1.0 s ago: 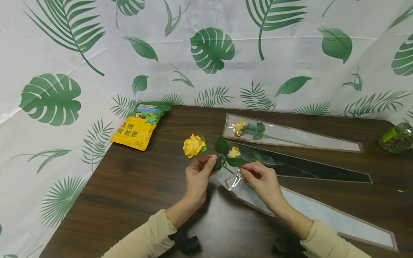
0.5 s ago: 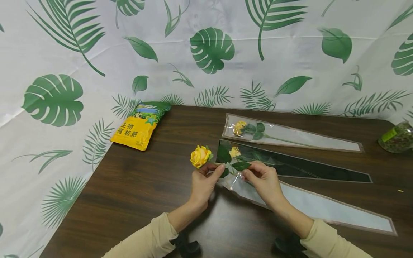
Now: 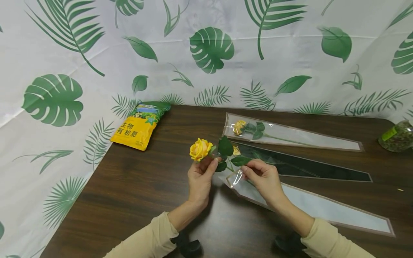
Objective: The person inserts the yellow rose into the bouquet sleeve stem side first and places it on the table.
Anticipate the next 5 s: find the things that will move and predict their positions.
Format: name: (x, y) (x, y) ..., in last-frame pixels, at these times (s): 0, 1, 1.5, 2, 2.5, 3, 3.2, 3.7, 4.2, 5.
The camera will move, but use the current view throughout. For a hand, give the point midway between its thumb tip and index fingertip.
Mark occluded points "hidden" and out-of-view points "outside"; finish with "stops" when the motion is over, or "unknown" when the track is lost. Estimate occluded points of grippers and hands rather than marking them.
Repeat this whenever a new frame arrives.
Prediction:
yellow rose with green stem: (224, 159) (228, 162) (230, 163) (236, 169) (247, 181) (248, 183) (248, 184) (253, 186) (263, 191) (258, 198)
clear bouquet sleeve with white backing: (306, 204) (306, 202) (305, 203) (308, 202) (308, 200) (305, 194) (307, 196) (307, 190) (308, 206) (297, 203)
left hand: (218, 158) (214, 155) (218, 156) (220, 159) (231, 170) (237, 176) (237, 177) (241, 182) (237, 187) (230, 192)
right hand: (243, 169) (244, 166) (243, 165) (244, 164) (242, 163) (241, 165) (241, 166) (242, 167) (284, 197) (286, 198)

